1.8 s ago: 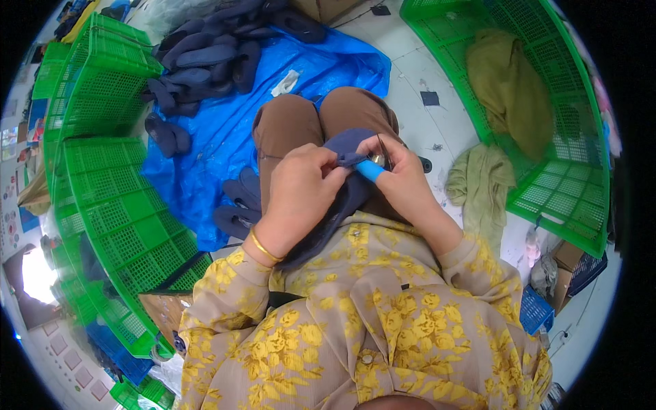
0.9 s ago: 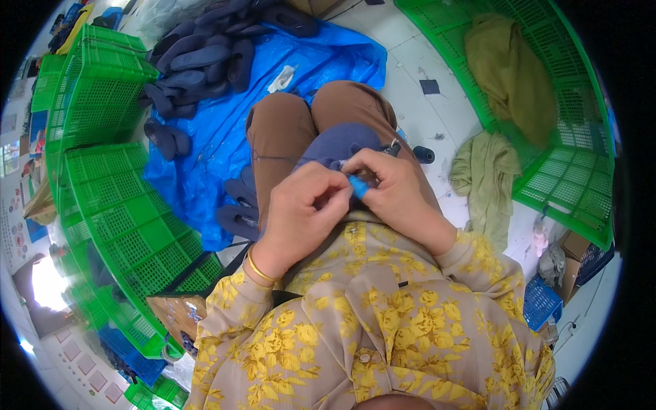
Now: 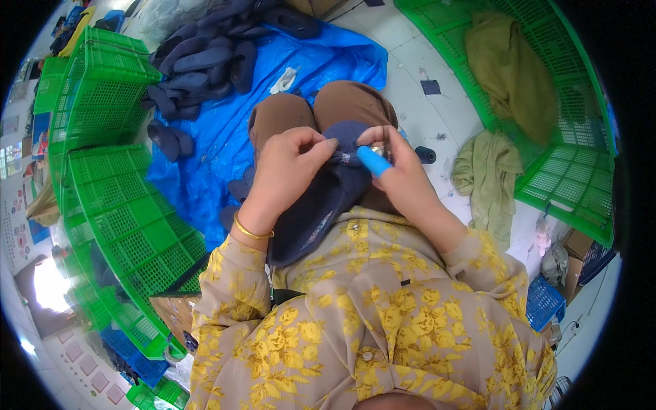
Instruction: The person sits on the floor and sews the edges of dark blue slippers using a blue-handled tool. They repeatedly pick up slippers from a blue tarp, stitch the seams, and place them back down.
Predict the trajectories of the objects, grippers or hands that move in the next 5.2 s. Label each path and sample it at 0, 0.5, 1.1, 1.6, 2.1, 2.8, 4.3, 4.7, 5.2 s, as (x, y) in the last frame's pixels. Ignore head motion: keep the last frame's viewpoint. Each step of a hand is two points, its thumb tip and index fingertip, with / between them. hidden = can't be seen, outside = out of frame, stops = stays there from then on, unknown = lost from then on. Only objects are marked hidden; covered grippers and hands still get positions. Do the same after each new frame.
dark blue slipper with bow: (323, 197) (327, 192) (334, 189) (336, 188) (333, 197) (342, 190) stops
black thread snips: (387, 147) (455, 189) (432, 184) (410, 179) (406, 153) (436, 155) (397, 170) (401, 167) (406, 160)
left hand: (332, 142)/(325, 153) (342, 141)/(335, 144) (343, 133)/(340, 136) (354, 132)/(353, 135) (356, 133)/(350, 137) (352, 133)/(348, 141) (345, 144)/(345, 146) stops
right hand: (363, 152)/(364, 146) (435, 191)/(426, 189) (513, 237)/(510, 238) (374, 207)/(386, 211) (360, 160)/(374, 172) (406, 152)/(425, 177) (369, 172)/(366, 171) (370, 178)/(368, 178) (372, 177)/(365, 173)

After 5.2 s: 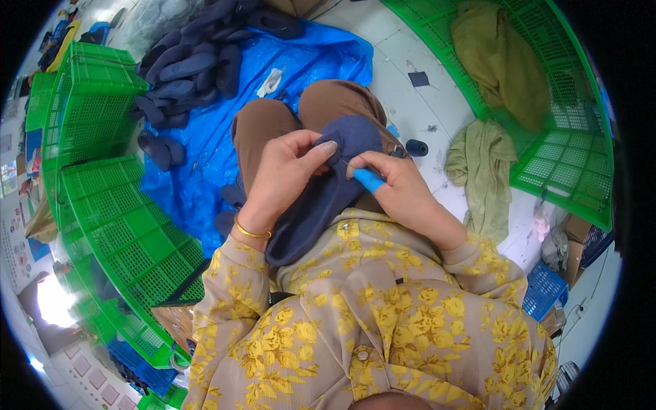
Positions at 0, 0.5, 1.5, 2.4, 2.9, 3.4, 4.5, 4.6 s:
dark blue slipper with bow: (326, 193) (327, 190) (323, 194) (335, 182) (344, 179) (340, 182) (346, 192) (345, 191)
black thread snips: (395, 156) (396, 160) (384, 145) hidden hidden hidden (409, 131) (411, 132)
left hand: (331, 144)/(333, 149) (333, 145)/(336, 149) (333, 151)/(338, 151) (329, 141)/(323, 143) (343, 148)/(333, 147) (336, 165)/(333, 164) (335, 172)/(337, 173) (334, 171)/(336, 172)
right hand: (361, 175)/(354, 172) (359, 179)/(355, 169) (353, 171)/(345, 144) unknown

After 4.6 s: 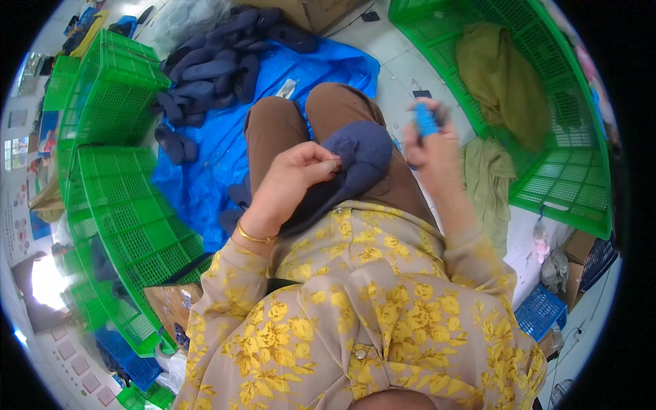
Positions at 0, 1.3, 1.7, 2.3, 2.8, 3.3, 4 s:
dark blue slipper with bow: (340, 179) (342, 175) (345, 175) (339, 155) (338, 155) (330, 153) (345, 162)
black thread snips: (401, 128) (452, 158) (406, 203) (377, 178) (370, 175) (410, 119) (540, 160)
sewing needle with thread: hidden (431, 142) hidden hidden hidden (373, 121) hidden
left hand: (331, 160)/(333, 162) (336, 149)/(338, 146) (336, 149)/(328, 151) (351, 186)/(349, 189) (342, 175)/(344, 180) (347, 168)/(349, 165) (344, 154)/(342, 152)
right hand: (416, 124)/(414, 110) (443, 164)/(444, 147) (379, 211)/(378, 203) (377, 184)/(358, 167) (370, 180)/(359, 171) (391, 121)/(386, 115) (548, 144)/(547, 147)

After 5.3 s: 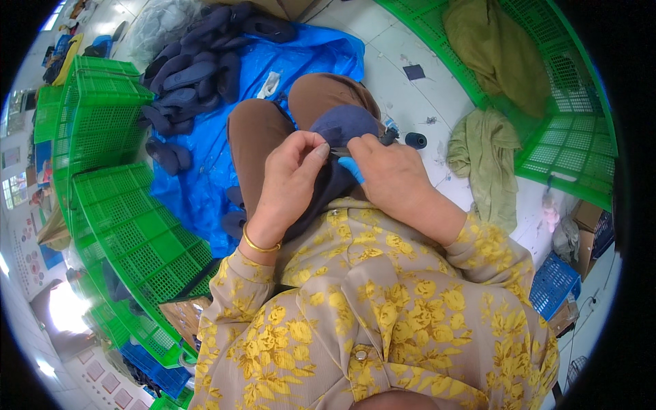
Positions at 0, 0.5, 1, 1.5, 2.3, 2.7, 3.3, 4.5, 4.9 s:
dark blue slipper with bow: (330, 172) (318, 172) (257, 170) hidden hidden hidden hidden hidden hidden
plain dark blue slipper: (234, 224) (234, 224) (234, 224) (234, 224) (234, 224) (238, 225) (193, 167) (316, 174) (316, 174)
small dark blue fabric bow: hidden hidden hidden hidden hidden hidden hidden (206, 332) (203, 318)
black thread snips: (354, 150) (398, 134) (404, 134) (415, 118) (432, 118) (427, 119) (396, 122) (469, 76) (465, 76)
left hand: (324, 149)/(324, 150) (296, 171)/(284, 150) (208, 201)/(208, 193) (162, 234)/(165, 229) (273, 239)/(272, 235) (273, 241)/(269, 235) (225, 198)/(228, 187) (200, 342)/(201, 343) (197, 322)/(192, 322)
right hand: (362, 168)/(362, 156) (364, 157)/(359, 135) (389, 139)/(382, 124) (399, 124)/(393, 117) (421, 119)/(417, 114) (417, 121)/(413, 114) (384, 123)/(383, 118) (459, 83)/(452, 77) (456, 82)/(449, 77)

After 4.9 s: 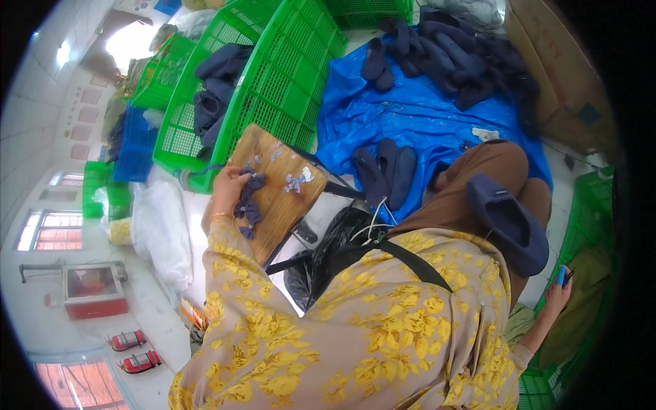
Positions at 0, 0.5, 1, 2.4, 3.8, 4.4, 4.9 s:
small dark blue fabric bow: (252, 179) (257, 178) (398, 162) (487, 242) (477, 257) (464, 272) hidden
black thread snips: (568, 277) (567, 280) (543, 290) (519, 266) (499, 284) (496, 304) (487, 310)
sewing needle with thread: hidden hidden hidden hidden (485, 260) (482, 275) (477, 277)
left hand: (246, 176)/(240, 171) (247, 172)/(246, 168) (385, 149)/(385, 134) (481, 241)/(491, 232) (474, 255)/(483, 248) (459, 266)/(472, 260) unknown
right hand: (562, 274)/(562, 266) (560, 275)/(560, 269) (530, 277)/(540, 264) (502, 256)/(500, 251) (492, 286)/(492, 262) (493, 304)/(494, 278) (486, 313)/(488, 275)

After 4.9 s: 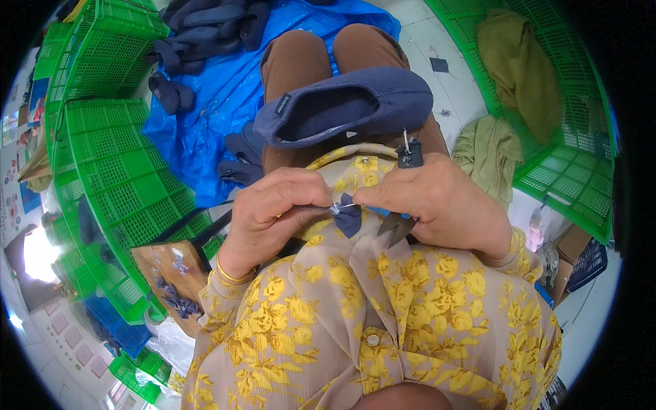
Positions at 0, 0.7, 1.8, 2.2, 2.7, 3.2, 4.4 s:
small dark blue fabric bow: hidden hidden (338, 217) (338, 215) (342, 206) (351, 208) (315, 175)
black thread snips: (398, 221) (394, 225) (394, 225) (388, 223) (391, 210) (392, 200) hidden
right hand: (408, 218)/(351, 197) (406, 217)/(359, 202) (400, 220)/(352, 212) (385, 220)/(348, 211) (385, 217)/(357, 203) (386, 211)/(361, 197) unknown

